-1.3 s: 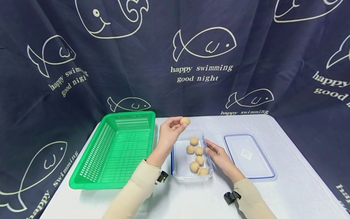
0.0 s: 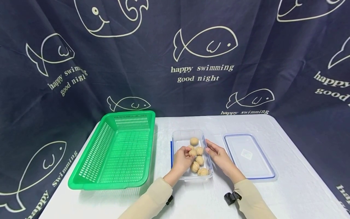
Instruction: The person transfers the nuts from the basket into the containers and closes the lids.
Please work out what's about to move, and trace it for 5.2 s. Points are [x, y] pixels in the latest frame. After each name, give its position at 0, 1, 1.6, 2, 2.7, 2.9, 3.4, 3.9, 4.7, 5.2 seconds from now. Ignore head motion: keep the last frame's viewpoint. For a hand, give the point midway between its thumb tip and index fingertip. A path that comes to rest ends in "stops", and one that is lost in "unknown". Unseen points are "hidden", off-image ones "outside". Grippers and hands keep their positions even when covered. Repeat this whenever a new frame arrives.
clear plastic lid with blue rim: [249, 156] [249, 156] [249, 156] [249, 156] [248, 156] [248, 153] [243, 143] [218, 131] [194, 124] [193, 123]
left hand: [196, 155] [196, 151] [233, 160] [244, 166] [243, 167] [243, 165] [237, 157] [210, 147] [181, 136] [178, 134]

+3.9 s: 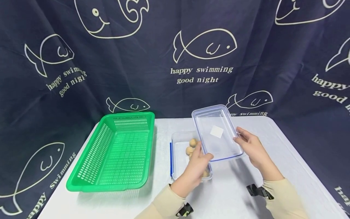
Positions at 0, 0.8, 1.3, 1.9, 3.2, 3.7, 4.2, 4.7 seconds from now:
clear plastic lid with blue rim: [217, 133] [194, 125] [193, 125] [195, 138] [191, 154] stops
left hand: [210, 148] [181, 137] [177, 136] [174, 138] [180, 150] [177, 151] stops
right hand: [240, 133] [219, 122] [221, 122] [213, 131] [206, 146] [209, 147] [211, 151] [211, 150]

